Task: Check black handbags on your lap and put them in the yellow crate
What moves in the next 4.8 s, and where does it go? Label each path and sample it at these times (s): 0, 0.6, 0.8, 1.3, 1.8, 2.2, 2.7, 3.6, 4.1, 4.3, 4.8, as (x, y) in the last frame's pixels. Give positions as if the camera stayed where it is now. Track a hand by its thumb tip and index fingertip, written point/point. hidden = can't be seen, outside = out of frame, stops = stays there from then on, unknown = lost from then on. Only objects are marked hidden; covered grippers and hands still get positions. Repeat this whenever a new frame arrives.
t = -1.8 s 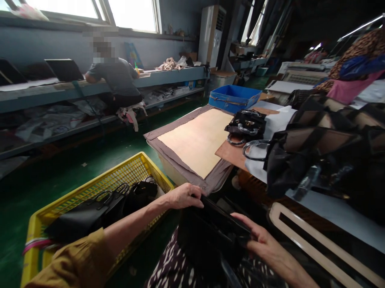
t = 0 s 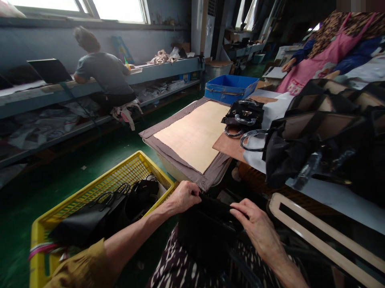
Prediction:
left hand: (199, 199)/(195, 201) (200, 200)/(197, 202) (199, 198)/(196, 201) (201, 203)/(200, 206) (202, 202)/(199, 206) (203, 206)/(199, 210) (202, 208)/(198, 210) (196, 201)/(195, 204) (195, 199)/(195, 202) (196, 200)/(195, 202) (199, 212)/(200, 197)
right hand: (231, 208)/(230, 210) (219, 203)/(217, 207) (217, 201)/(216, 207) (206, 199)/(207, 210) (214, 202)/(221, 216) (220, 213)/(220, 225) (228, 230)/(219, 227) (223, 211)/(222, 215) (224, 204)/(218, 200) (219, 206)/(214, 201) (213, 200)/(213, 206)

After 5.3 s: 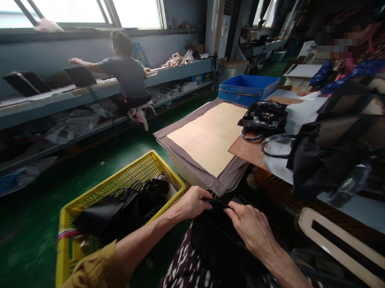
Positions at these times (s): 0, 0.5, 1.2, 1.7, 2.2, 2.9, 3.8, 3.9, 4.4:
black handbag with plastic-wrapped handles: (222, 242) (222, 244) (220, 243) (229, 232) (214, 250) (209, 249) (210, 247) (209, 247) (206, 244)
left hand: (210, 208)/(213, 208) (211, 206)/(213, 210) (217, 207)/(213, 204) (241, 211)/(220, 166) (208, 213)/(225, 206) (215, 212)/(216, 214) (214, 211)/(216, 212) (217, 216)/(217, 218) (211, 208)/(210, 206)
right hand: (229, 208)/(230, 216) (222, 207)/(216, 203) (217, 203)/(216, 207) (241, 183)/(242, 185) (241, 215)/(247, 228) (236, 213)/(237, 216) (234, 218)/(236, 214) (235, 215)/(234, 212) (229, 212)/(225, 204)

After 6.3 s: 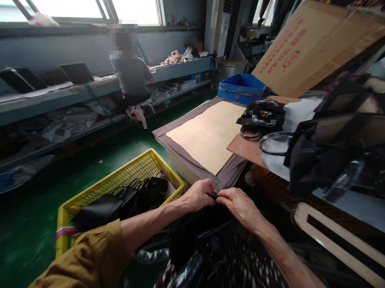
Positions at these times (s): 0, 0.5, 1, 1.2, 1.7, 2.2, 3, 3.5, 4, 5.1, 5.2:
black handbag with plastic-wrapped handles: (203, 235) (202, 233) (202, 230) (203, 231) (212, 233) (216, 234) (215, 234) (215, 232) stops
left hand: (214, 205)/(216, 196) (213, 207)/(214, 201) (206, 194)/(209, 201) (207, 193)/(211, 199) (198, 200)/(199, 198) (206, 203)/(208, 201) (204, 207)/(200, 206) (200, 204)/(199, 203) (192, 200)/(194, 198) (200, 202)/(199, 201) (203, 205)/(201, 204)
right hand: (219, 199)/(220, 208) (215, 201)/(212, 205) (217, 206)/(208, 200) (218, 203)/(209, 197) (217, 194)/(214, 196) (224, 193)/(222, 197) (230, 200)/(222, 199) (233, 199)/(226, 201) stops

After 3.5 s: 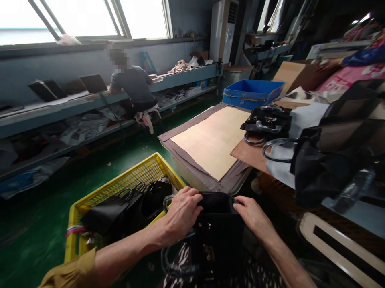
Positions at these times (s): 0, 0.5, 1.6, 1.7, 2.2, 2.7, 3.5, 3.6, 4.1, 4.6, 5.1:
left hand: (202, 208)/(201, 207) (195, 204)/(197, 203) (202, 207)/(202, 206) (206, 210)/(204, 209) (218, 204)/(218, 205) (220, 208)/(224, 210) (222, 203)/(222, 203) (223, 201)/(222, 202) (225, 204)/(227, 203) (216, 204)/(218, 199) (211, 203)/(214, 201)

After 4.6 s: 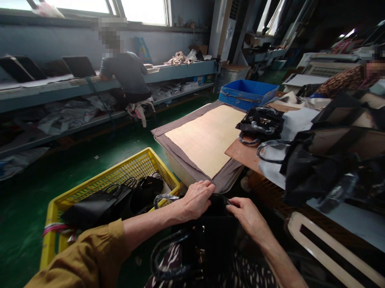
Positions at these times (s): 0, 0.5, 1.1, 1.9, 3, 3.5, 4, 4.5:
left hand: (209, 202)/(211, 197) (204, 201)/(207, 199) (205, 208)/(209, 207) (219, 202)/(220, 203) (219, 201)/(222, 201) (216, 204)/(219, 195) (221, 202)/(222, 203) (217, 194)/(220, 197)

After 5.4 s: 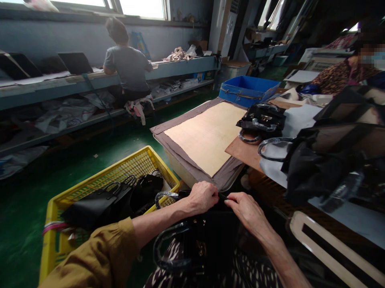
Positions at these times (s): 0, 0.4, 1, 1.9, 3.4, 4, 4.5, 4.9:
black handbag with plastic-wrapped handles: (211, 236) (211, 237) (211, 235) (214, 237) (224, 241) (225, 245) stops
left hand: (215, 198)/(216, 200) (218, 201)/(216, 202) (209, 196)/(210, 199) (212, 200)/(212, 193) (208, 200)/(206, 203) (217, 203)/(208, 206) stops
right hand: (227, 200)/(228, 207) (226, 199)/(224, 201) (229, 200)/(227, 204) (223, 201)/(221, 205) (233, 213)/(230, 217) (233, 214)/(230, 216) (230, 207)/(241, 223) (230, 209)/(228, 216)

